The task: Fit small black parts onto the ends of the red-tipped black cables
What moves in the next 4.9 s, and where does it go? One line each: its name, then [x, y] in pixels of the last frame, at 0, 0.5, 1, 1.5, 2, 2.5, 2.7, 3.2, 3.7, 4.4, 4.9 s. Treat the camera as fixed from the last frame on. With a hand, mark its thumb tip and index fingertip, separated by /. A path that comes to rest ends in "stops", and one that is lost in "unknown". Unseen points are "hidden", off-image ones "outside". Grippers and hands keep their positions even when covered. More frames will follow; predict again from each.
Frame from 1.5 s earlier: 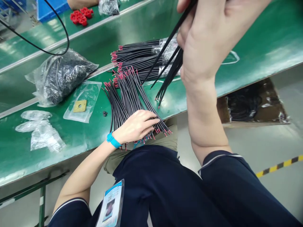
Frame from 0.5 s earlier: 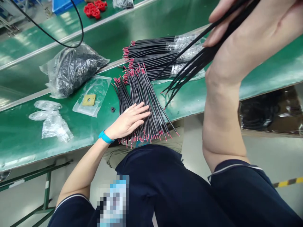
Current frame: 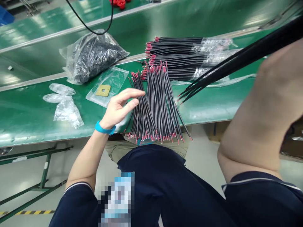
large bundle of red-tipped black cables: [155, 106] [155, 106] [155, 106] [148, 108] [149, 107] [150, 105] [149, 105] [148, 58] [156, 61] [156, 83] [156, 52]
left hand: [140, 100]/[146, 93] [160, 66]/[167, 50] [139, 98]/[135, 88] [144, 94]/[135, 88] [146, 82]/[149, 87] [148, 84]/[148, 88] [151, 84]/[149, 86] [163, 54]/[142, 36] [172, 74]/[144, 42] [179, 74]/[164, 50] [189, 1]/[162, 12]

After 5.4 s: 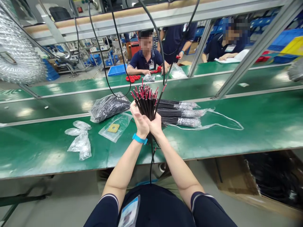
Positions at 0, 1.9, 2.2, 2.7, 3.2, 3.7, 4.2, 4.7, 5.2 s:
large bundle of red-tipped black cables: [149, 113] [157, 116] [166, 109] [165, 105] [149, 117] [163, 134] stops
left hand: [141, 111]/[145, 101] [169, 111]/[154, 91] [168, 137]/[164, 119] [172, 130]/[167, 122] [179, 127]/[181, 126] [147, 149]/[149, 145] [136, 147]/[138, 143] [128, 128]/[129, 122] [139, 122]/[139, 121]
right hand: [140, 117]/[144, 112] [145, 117]/[149, 110] [159, 107]/[160, 104] [161, 107]/[156, 97] [148, 118]/[144, 111] [153, 138]/[151, 127] [149, 145]/[150, 128] [244, 126]/[224, 118] [214, 122]/[199, 115]

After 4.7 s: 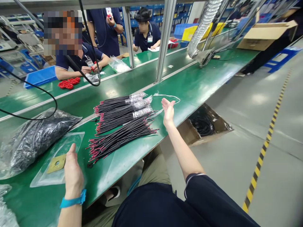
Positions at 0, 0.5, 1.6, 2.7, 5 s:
large bundle of red-tipped black cables: [122, 138] [122, 137] [128, 129] [123, 134] [107, 126]
left hand: [71, 155]/[73, 144] [86, 140]/[89, 135] [135, 133]/[125, 121] [99, 160]/[95, 150] [92, 226]/[98, 220]
right hand: [175, 101]/[163, 98] [156, 106]/[146, 103] [126, 118]/[119, 108] [102, 145]/[101, 137] [98, 149]/[97, 144]

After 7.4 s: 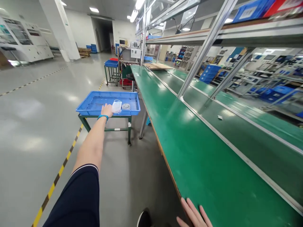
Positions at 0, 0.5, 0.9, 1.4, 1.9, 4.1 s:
crumpled clear plastic wrappers: [115, 108] [115, 113] [121, 139] [133, 209] [90, 181] hidden
cart with blue tray top: [109, 103] [111, 107] [114, 122] [114, 161] [127, 176] [127, 176]
left hand: [115, 113]/[113, 110] [116, 115]/[112, 114] [118, 136]/[115, 136] [125, 202]/[123, 202] [101, 193]/[84, 175] unknown

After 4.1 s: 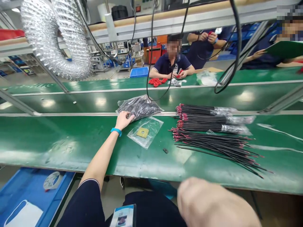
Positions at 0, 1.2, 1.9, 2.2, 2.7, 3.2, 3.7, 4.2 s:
clear bag of small black parts: [138, 108] [113, 109] [107, 112] [110, 114] stops
left hand: [133, 116]/[130, 114] [99, 104]/[101, 107] [109, 118]/[107, 123] [113, 131]/[109, 131] [117, 134]/[111, 132] [110, 137]/[109, 136] [136, 129]/[135, 127] [138, 128]/[140, 128]
right hand: outside [124, 97]/[123, 101] [134, 121]/[133, 118] [170, 132]/[167, 131] [188, 149]/[187, 147] [186, 138]/[185, 140] [186, 138]/[184, 138] [176, 139]/[173, 139]

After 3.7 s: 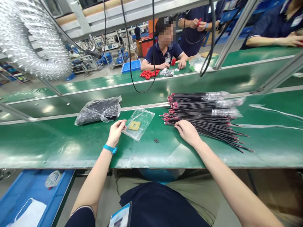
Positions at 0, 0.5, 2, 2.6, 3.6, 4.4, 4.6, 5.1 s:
large bundle of red-tipped black cables: [204, 128] [204, 128] [204, 128] [197, 129] [193, 131] [188, 135] [184, 139] [173, 140]
left hand: [125, 122]/[126, 120] [130, 122]/[132, 121] [153, 143]/[158, 141] [152, 142]/[157, 141] [151, 142]/[157, 141] [152, 142]/[157, 141] [147, 139]/[154, 136] [128, 112]/[130, 111]
right hand: [176, 126]/[175, 126] [166, 127]/[164, 128] [167, 120]/[167, 119] [174, 132]/[181, 120] [174, 137]/[180, 119] [181, 143]/[188, 127] [177, 145]/[183, 131] [163, 148]/[166, 132]

